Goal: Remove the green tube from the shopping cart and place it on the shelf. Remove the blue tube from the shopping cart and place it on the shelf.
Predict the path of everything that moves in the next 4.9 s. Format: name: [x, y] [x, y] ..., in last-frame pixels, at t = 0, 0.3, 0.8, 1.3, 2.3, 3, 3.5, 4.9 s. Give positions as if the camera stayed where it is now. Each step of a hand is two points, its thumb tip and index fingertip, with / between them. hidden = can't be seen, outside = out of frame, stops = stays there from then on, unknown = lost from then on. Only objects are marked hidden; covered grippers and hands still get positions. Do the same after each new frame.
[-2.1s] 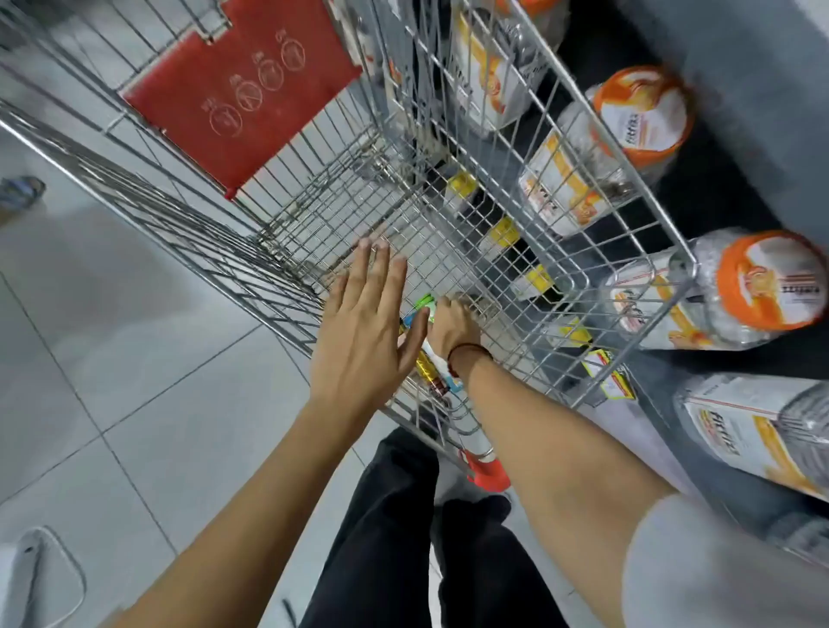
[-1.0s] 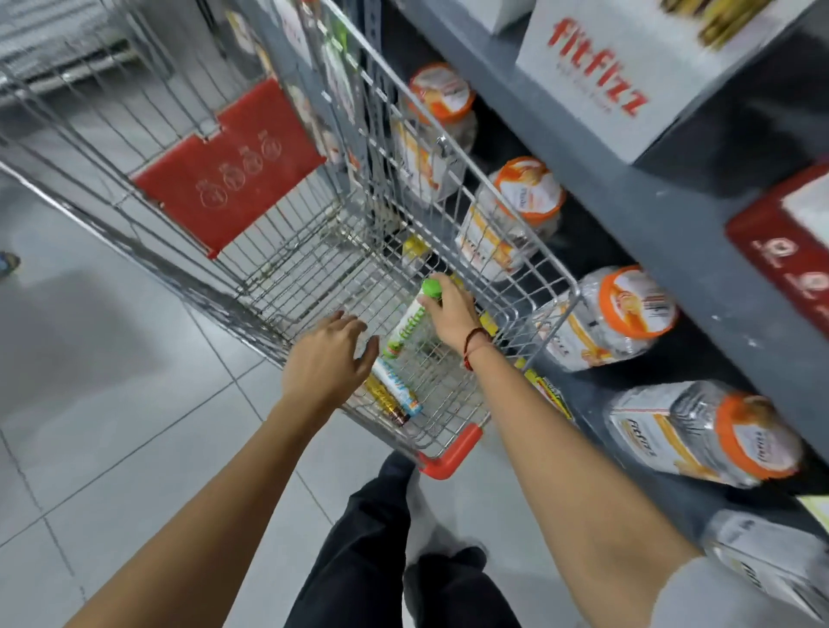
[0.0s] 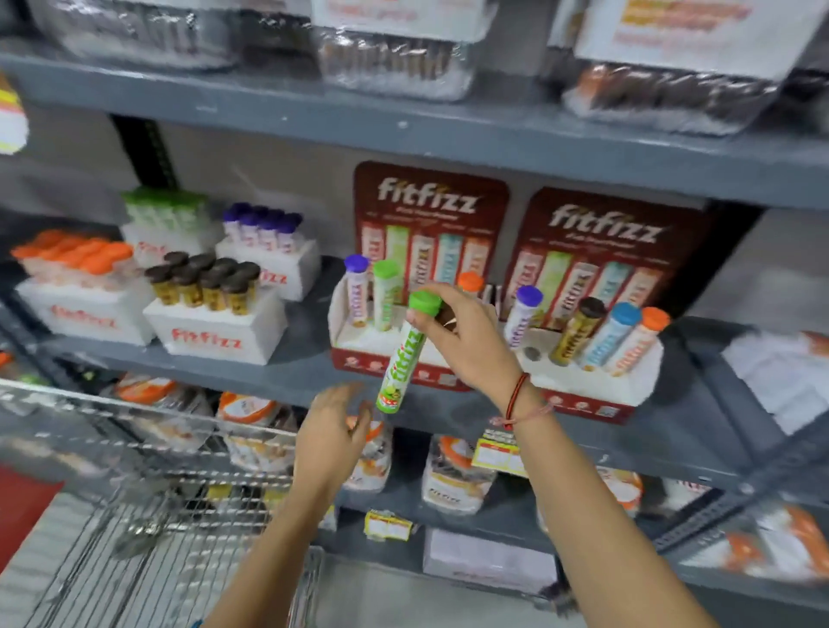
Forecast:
green tube with green cap: [407, 352] [501, 329] [521, 331] [557, 323] [546, 317] [543, 331] hidden hidden
blue tube with blue cap: outside outside outside outside outside outside outside [214, 596]
left hand: [366, 404]/[359, 385] [442, 395]/[438, 376] [439, 426]/[442, 392] [436, 433]/[440, 396] [440, 428]/[442, 391] [410, 421]/[410, 392] [191, 561]/[184, 542] outside
right hand: [405, 312]/[411, 294] [504, 290]/[513, 270] [531, 288]/[538, 272] [564, 278]/[577, 270] [554, 293]/[559, 278] [530, 289]/[534, 274] [229, 499]/[240, 494] [206, 574]/[201, 561]

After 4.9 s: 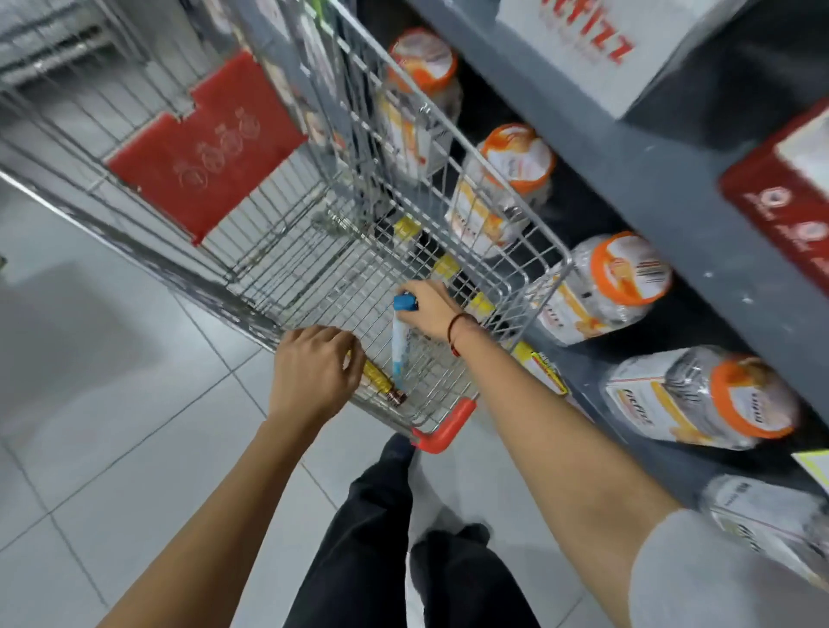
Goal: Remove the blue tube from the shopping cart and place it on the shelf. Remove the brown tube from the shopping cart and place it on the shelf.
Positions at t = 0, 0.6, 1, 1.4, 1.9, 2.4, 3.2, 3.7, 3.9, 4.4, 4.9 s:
blue tube with blue cap: [400, 335] outside outside outside outside outside outside outside stops
left hand: [357, 345]/[345, 365] [564, 323]/[576, 301] [797, 348]/outside [760, 349]/[816, 310] [754, 338]/[820, 295] [757, 330]/[822, 285] [755, 331]/[809, 285] [517, 252]/[521, 226] [389, 286]/[386, 273] [342, 318]/[336, 313] [339, 316]/[336, 318]
right hand: [402, 313]/[399, 297] outside outside outside outside outside outside [614, 187]/[619, 181] [455, 263]/[461, 269] [361, 340]/[361, 344] [360, 345]/[357, 339]

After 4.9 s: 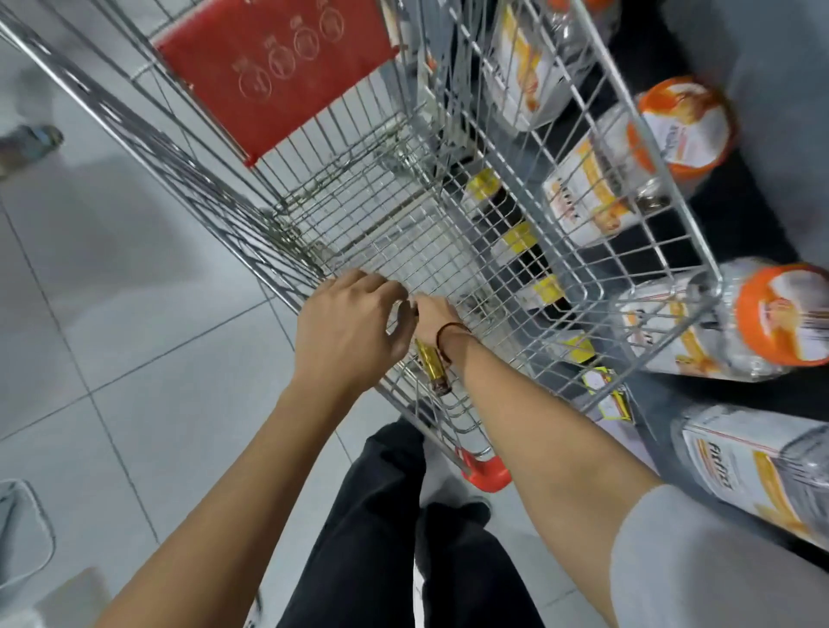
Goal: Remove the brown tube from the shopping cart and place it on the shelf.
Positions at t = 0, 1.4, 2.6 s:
left hand: [406, 303]/[399, 300] outside outside

